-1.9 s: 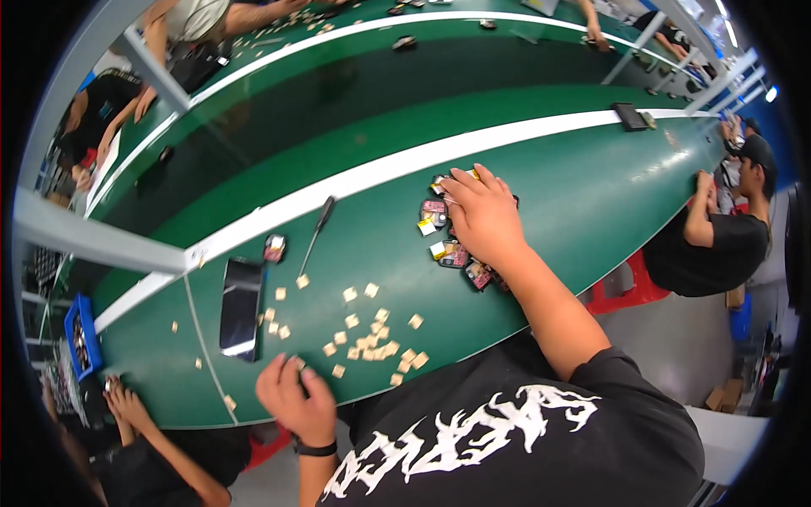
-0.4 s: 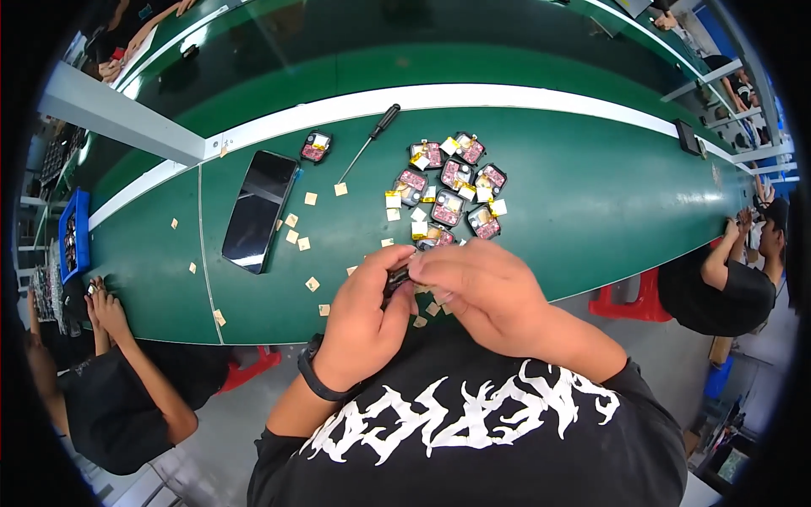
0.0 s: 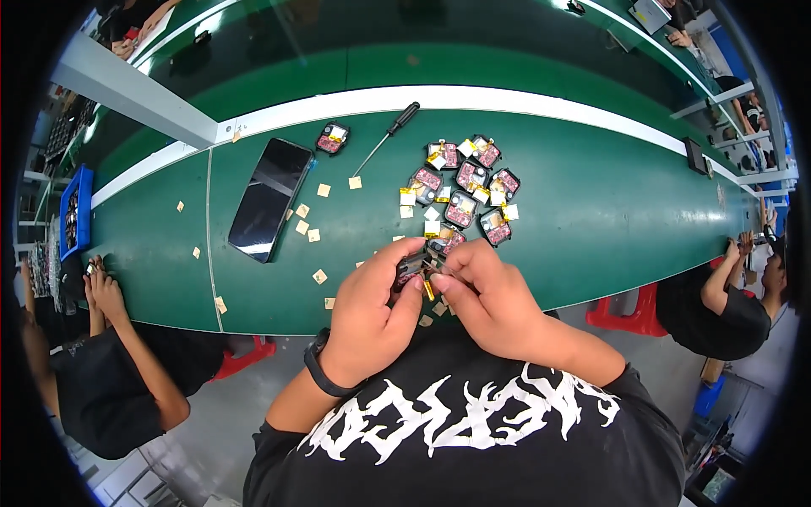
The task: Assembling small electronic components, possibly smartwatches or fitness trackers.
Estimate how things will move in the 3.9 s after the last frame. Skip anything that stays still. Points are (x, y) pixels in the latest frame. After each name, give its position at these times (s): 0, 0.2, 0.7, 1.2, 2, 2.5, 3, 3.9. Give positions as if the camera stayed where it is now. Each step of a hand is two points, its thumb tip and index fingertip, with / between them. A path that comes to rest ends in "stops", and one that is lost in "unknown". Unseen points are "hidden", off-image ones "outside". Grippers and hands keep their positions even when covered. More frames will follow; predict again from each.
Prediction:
black smartwatch case with battery: (413, 267) (419, 259) (415, 273) (410, 276) (412, 286) (418, 283) (416, 287) (171, 268)
metal tweezers: hidden hidden hidden hidden hidden hidden (453, 278) (488, 260)
left hand: (410, 282)/(417, 244) (415, 280)/(418, 243) (409, 286)/(412, 260) (410, 279)/(415, 256) (414, 293)/(426, 270) (418, 293)/(425, 268) (420, 301)/(426, 270) (178, 258)/(181, 253)
right hand: (441, 283)/(447, 272) (438, 279)/(449, 273) (427, 282)/(439, 281) (421, 301)/(428, 278) (444, 301)/(434, 285) (436, 294)/(434, 284) (435, 289)/(440, 282) (472, 273)/(487, 248)

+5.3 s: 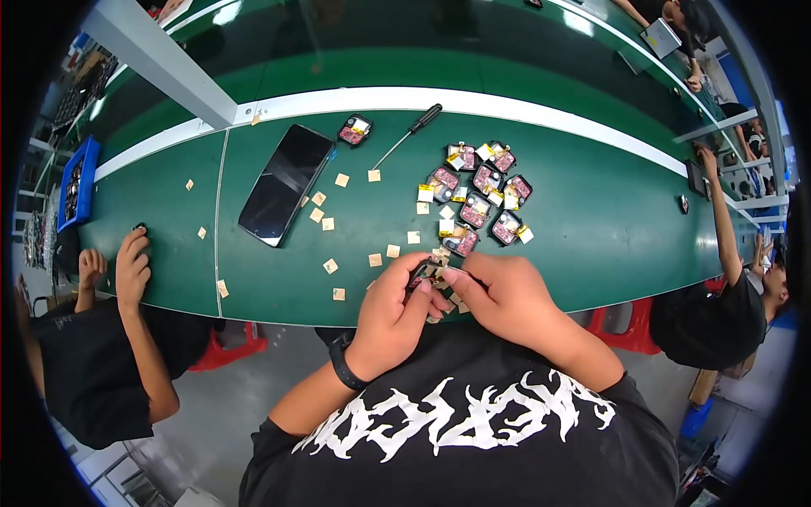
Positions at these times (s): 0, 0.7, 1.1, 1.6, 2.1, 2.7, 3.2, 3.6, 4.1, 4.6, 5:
black smartwatch case with battery: (422, 273) (425, 274) (420, 275) (421, 274) (419, 275) (421, 287) (389, 286) (366, 281) (163, 253) stops
black smartwatch case with battery: (506, 228) (506, 228) (506, 228) (506, 228) (506, 228) (506, 228) (506, 228) (504, 224) (500, 225) (489, 238) (421, 269)
metal tweezers: (466, 273) (451, 276) (444, 272) hidden hidden hidden hidden (531, 234) (521, 225) (500, 239) (479, 252)
left hand: (425, 284)/(433, 261) (425, 287)/(430, 262) (421, 285)/(427, 261) (423, 284)/(431, 263) (425, 286)/(435, 260) (415, 295)/(433, 261) (403, 280)/(402, 262) (367, 274)/(367, 256) (168, 237)/(153, 238) (429, 283)/(431, 249) (421, 281)/(428, 248)
right hand: (455, 275)/(466, 279) (448, 284)/(457, 286) (447, 284)/(459, 285) (442, 283)/(445, 278) (437, 282)/(435, 290) (423, 285)/(449, 274) (510, 246)/(519, 232) (513, 247)/(529, 220) (498, 245)/(518, 208) (479, 254)/(495, 222) (454, 270)/(448, 248)

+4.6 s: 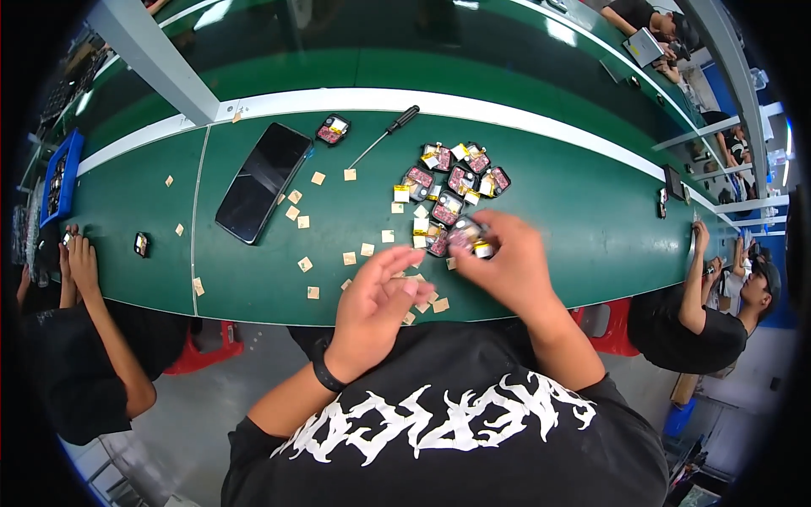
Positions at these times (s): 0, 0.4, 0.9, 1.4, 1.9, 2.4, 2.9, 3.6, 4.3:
black smartwatch case with battery: (465, 237) (397, 267) (394, 267) (390, 267) (384, 263) (383, 263) (387, 267) (387, 267) (386, 275)
metal tweezers: (476, 239) (456, 251) (427, 268) (425, 268) (425, 269) (426, 271) (428, 271) (431, 270) hidden
left hand: (405, 281)/(407, 247) (397, 279)/(405, 246) (396, 282)/(394, 243) (394, 278)/(399, 250) (388, 275)/(396, 249) (390, 275)/(396, 246) (393, 279)/(399, 249) (393, 277)/(404, 252) (392, 286)/(407, 263)
right hand: (455, 253)/(472, 222) (430, 267)/(424, 246) (427, 280)/(434, 278) (415, 280)/(425, 282) (411, 278)/(417, 270) (414, 279)/(415, 258) (418, 272)/(420, 271) (407, 274)/(404, 264) (396, 276)/(418, 271)

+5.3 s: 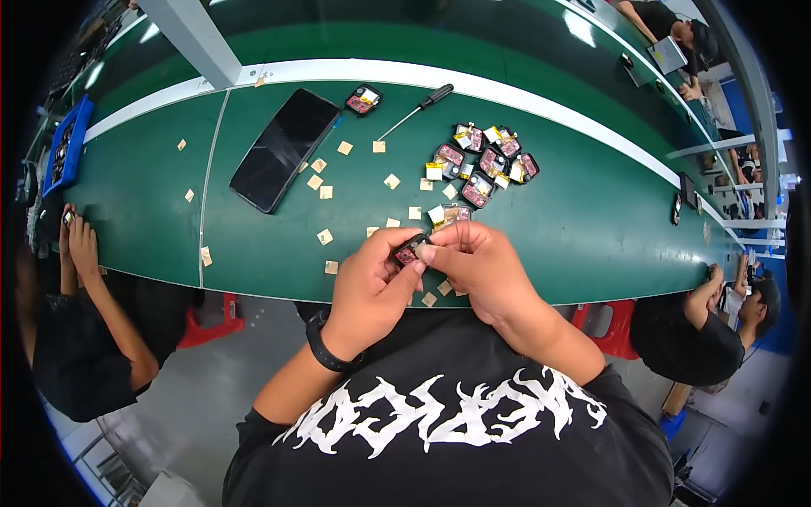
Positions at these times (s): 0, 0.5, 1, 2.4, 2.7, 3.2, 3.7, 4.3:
black smartwatch case with battery: (412, 251) (361, 229) (153, 191) (161, 184) (161, 184) (161, 184) hidden hidden
black smartwatch case with battery: (457, 217) (464, 226) (458, 221) (435, 255) (441, 264) stops
metal tweezers: hidden (463, 238) (463, 233) (465, 247) (479, 263) (479, 258) (476, 265) (491, 264)
left hand: (416, 264)/(417, 238) (343, 235)/(347, 214) (141, 182)/(138, 183) (424, 287)/(457, 272) (428, 294)/(464, 276) (435, 298)/(469, 283) (424, 297)/(457, 286) (436, 280)/(437, 236)
right hand: (425, 248)/(424, 252) (453, 254)/(461, 223) (454, 242)/(458, 204) (473, 251)/(477, 261) (478, 279)/(481, 275) (480, 282)/(479, 275) (469, 284)/(477, 280) (470, 277)/(474, 246)

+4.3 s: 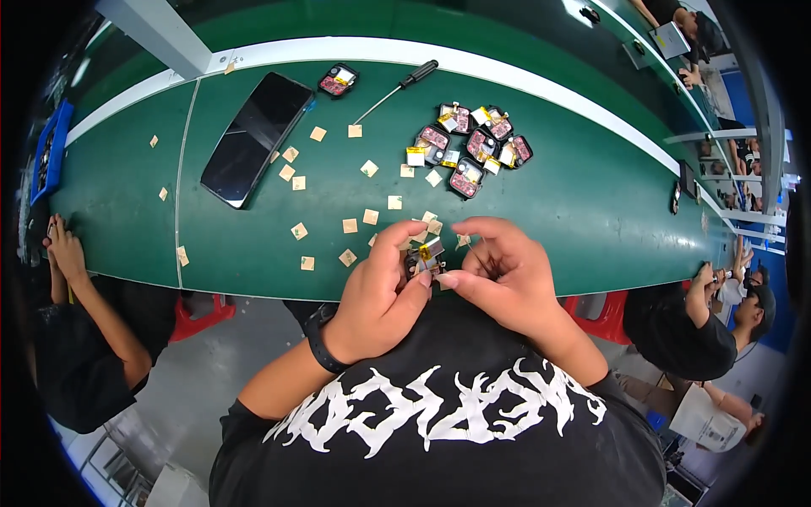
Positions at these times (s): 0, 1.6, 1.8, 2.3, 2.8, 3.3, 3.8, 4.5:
black smartwatch case with battery: (423, 257) hidden (415, 268) (407, 236) (408, 242) (409, 239) (411, 240) (385, 249)
metal tweezers: (478, 259) hidden hidden (469, 239) (445, 252) (449, 253) (465, 242) hidden
left hand: (418, 275)/(419, 227) (407, 315)/(459, 286) (391, 309)/(441, 256) (399, 255)/(419, 203) (398, 254)/(416, 193) (399, 251)/(410, 216) (402, 261)/(411, 229) (381, 244)/(397, 234)
right hand: (454, 272)/(459, 238) (449, 300)/(452, 297) (444, 277)/(442, 265) (431, 250)/(436, 241) (442, 256)/(427, 241) (429, 258)/(427, 248) (427, 253)/(432, 242) (448, 223)/(449, 221)

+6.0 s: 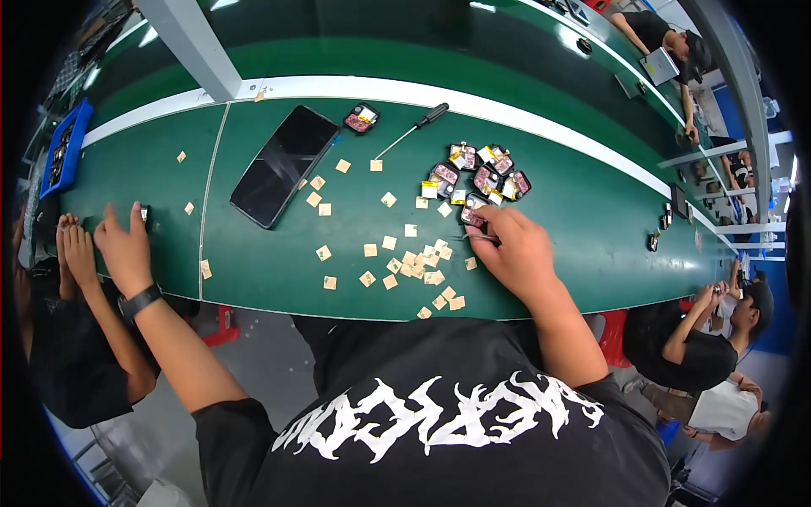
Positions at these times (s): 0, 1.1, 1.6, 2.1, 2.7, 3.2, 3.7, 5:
black smartwatch case with battery: (475, 210) (406, 253) (411, 255) (409, 252) (415, 252) (412, 256) (414, 255) (410, 266)
metal tweezers: (480, 236) hidden (439, 259) (441, 260) (436, 243) (458, 260) hidden hidden
left hand: (137, 205)/(116, 198) (408, 267)/(417, 238) (413, 270)/(422, 245) (408, 262)/(421, 249) (416, 270)/(433, 258) (414, 269)/(430, 246) (412, 266)/(423, 237) (403, 284)/(419, 262)
right hand: (473, 234)/(481, 211) (461, 269)/(460, 254) (428, 271)/(440, 273) (429, 270)/(439, 272) (418, 264)/(413, 246) (432, 277)/(428, 265) (438, 263)/(437, 254) (416, 269)/(430, 257)

